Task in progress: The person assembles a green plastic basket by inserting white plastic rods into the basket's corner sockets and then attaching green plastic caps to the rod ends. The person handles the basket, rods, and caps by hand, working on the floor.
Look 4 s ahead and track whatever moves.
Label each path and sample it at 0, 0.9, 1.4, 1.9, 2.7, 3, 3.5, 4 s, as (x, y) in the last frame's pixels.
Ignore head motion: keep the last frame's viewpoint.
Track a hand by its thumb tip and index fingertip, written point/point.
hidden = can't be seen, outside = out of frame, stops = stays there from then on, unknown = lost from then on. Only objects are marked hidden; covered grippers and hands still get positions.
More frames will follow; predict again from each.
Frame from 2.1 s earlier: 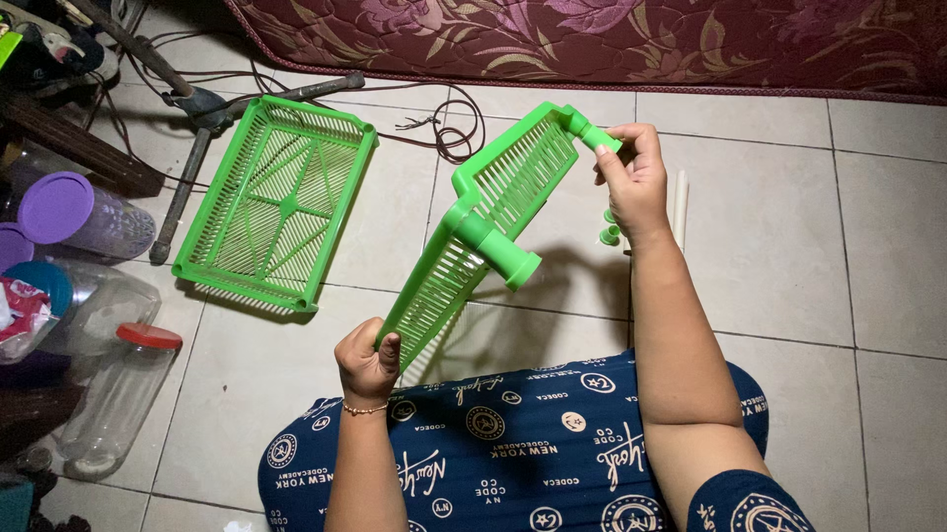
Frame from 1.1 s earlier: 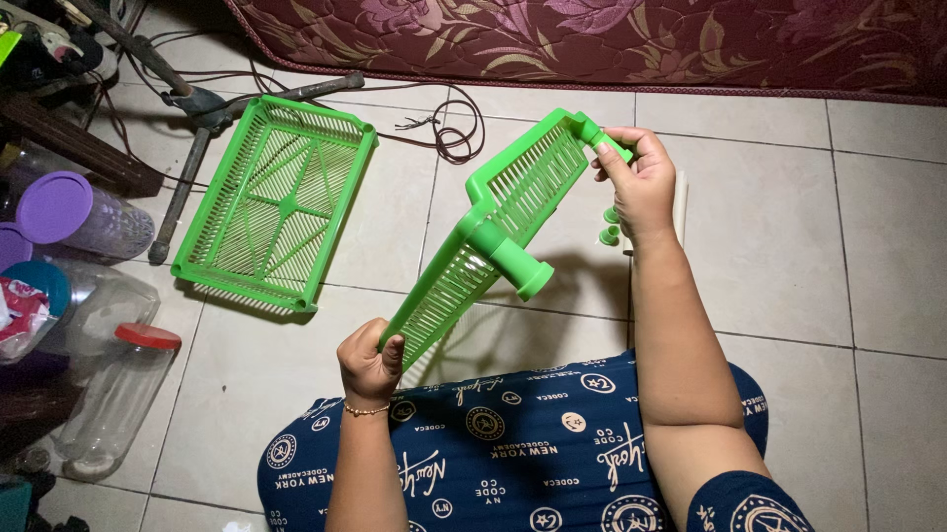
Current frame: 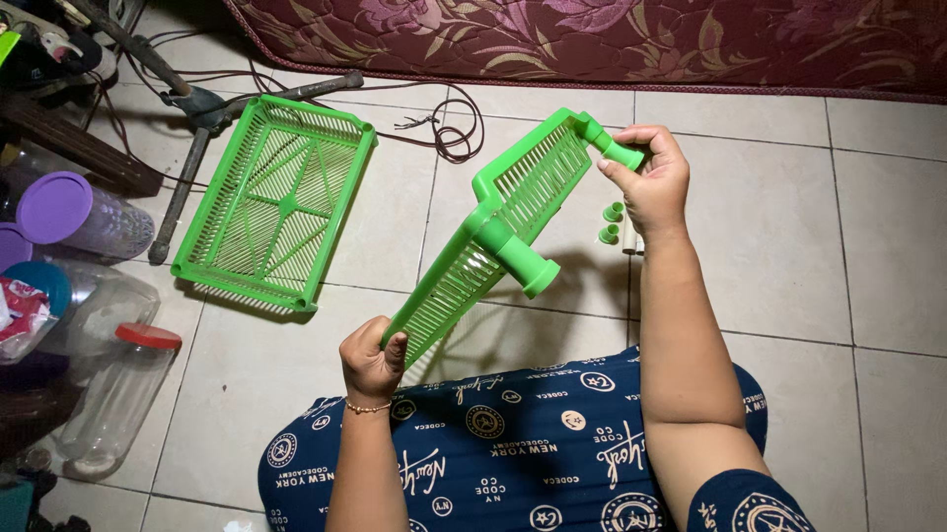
green slotted plastic basket: (484, 233) (478, 230) (478, 233) (484, 232) (504, 224) (514, 230) stops
green plastic cap: (624, 155) (652, 172) (640, 186) (618, 199) hidden hidden hidden hidden
green plastic cap: (530, 266) (512, 265) (501, 277) (507, 284) (569, 183) (602, 204) (609, 206) (612, 205)
left hand: (407, 329)/(391, 343) (402, 328)/(381, 346) (398, 329)/(382, 343) (399, 327)/(382, 344) (478, 327)/(474, 322) (492, 336)/(482, 328) (491, 339)/(486, 344) (489, 340)/(484, 346)
right hand: (600, 163)/(619, 139) (647, 178)/(662, 160) (637, 188)/(648, 175) (623, 198)/(627, 187) (604, 178)/(592, 158) (610, 209)/(608, 189) (607, 219)/(617, 187) (595, 226)/(620, 203)

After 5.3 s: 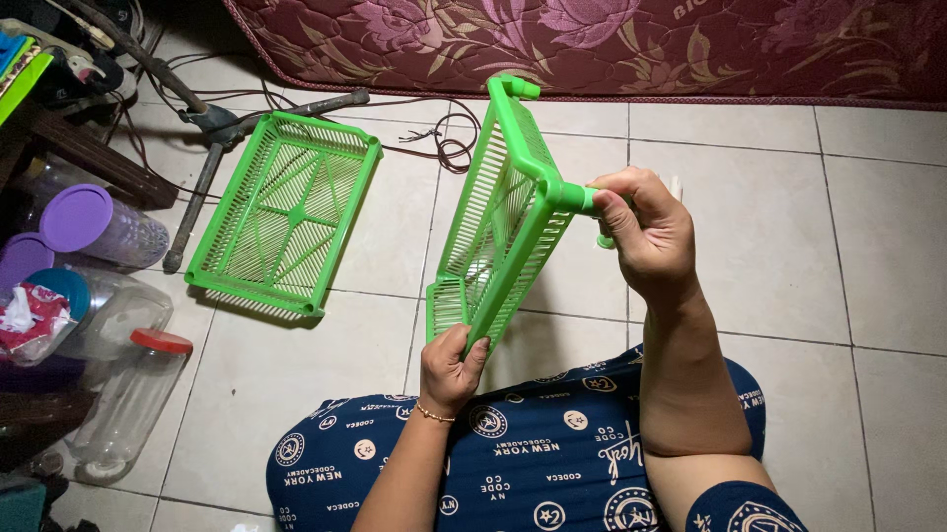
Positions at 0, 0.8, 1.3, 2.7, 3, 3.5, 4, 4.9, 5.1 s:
green slotted plastic basket: (505, 231) (498, 229) (498, 229) (501, 232) (500, 229) (497, 228) (493, 228) (487, 224) (486, 224)
green plastic cap: (602, 202) (594, 201) (591, 203) (600, 208) (597, 206) (596, 203) (591, 204) (581, 195) (580, 194)
left hand: (488, 337)/(480, 339) (479, 336)/(474, 335) (477, 336)/(473, 336) (480, 338)/(474, 339) (479, 336)/(473, 338) (477, 335)/(471, 339) (473, 335)/(469, 335) (467, 333)/(462, 336) (466, 333)/(461, 336)
right hand: (602, 199)/(595, 197) (587, 204)/(587, 190) (617, 184)/(595, 196) (607, 191)/(594, 199) (600, 195)/(592, 194) (589, 203)/(589, 192) (619, 180)/(592, 189) (590, 206)/(595, 182) (586, 209)/(596, 181)

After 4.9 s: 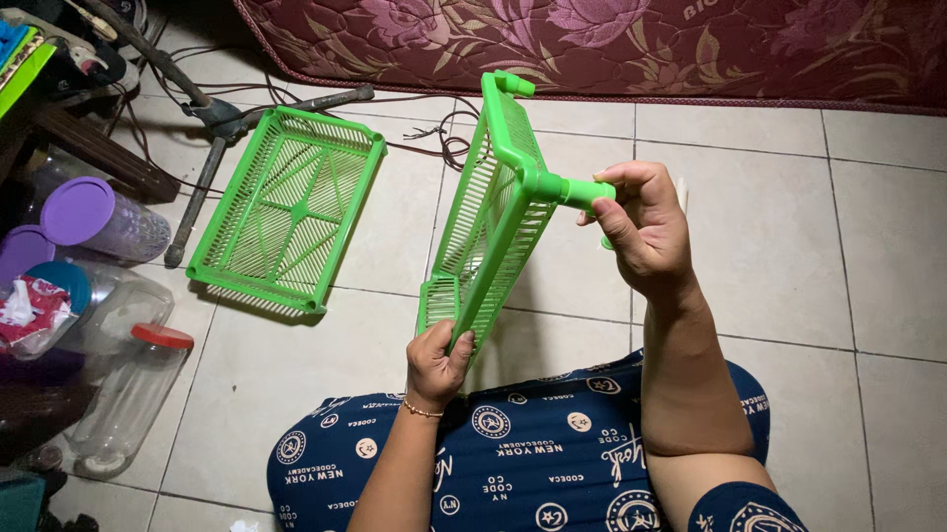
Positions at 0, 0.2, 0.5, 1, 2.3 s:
green slotted plastic basket: (493, 222) (492, 222) (492, 222) (488, 220) (404, 199)
green plastic cap: (590, 195) (590, 194) (589, 194) (609, 190) (620, 179)
left hand: (471, 331)/(465, 334) (470, 331)/(464, 334) (470, 331)/(463, 336) (467, 331)/(464, 335) (412, 326)/(413, 310)
right hand: (599, 206)/(605, 182) (595, 210)/(605, 181) (593, 211)/(608, 181) (610, 214)/(638, 184) (618, 183)/(627, 173)

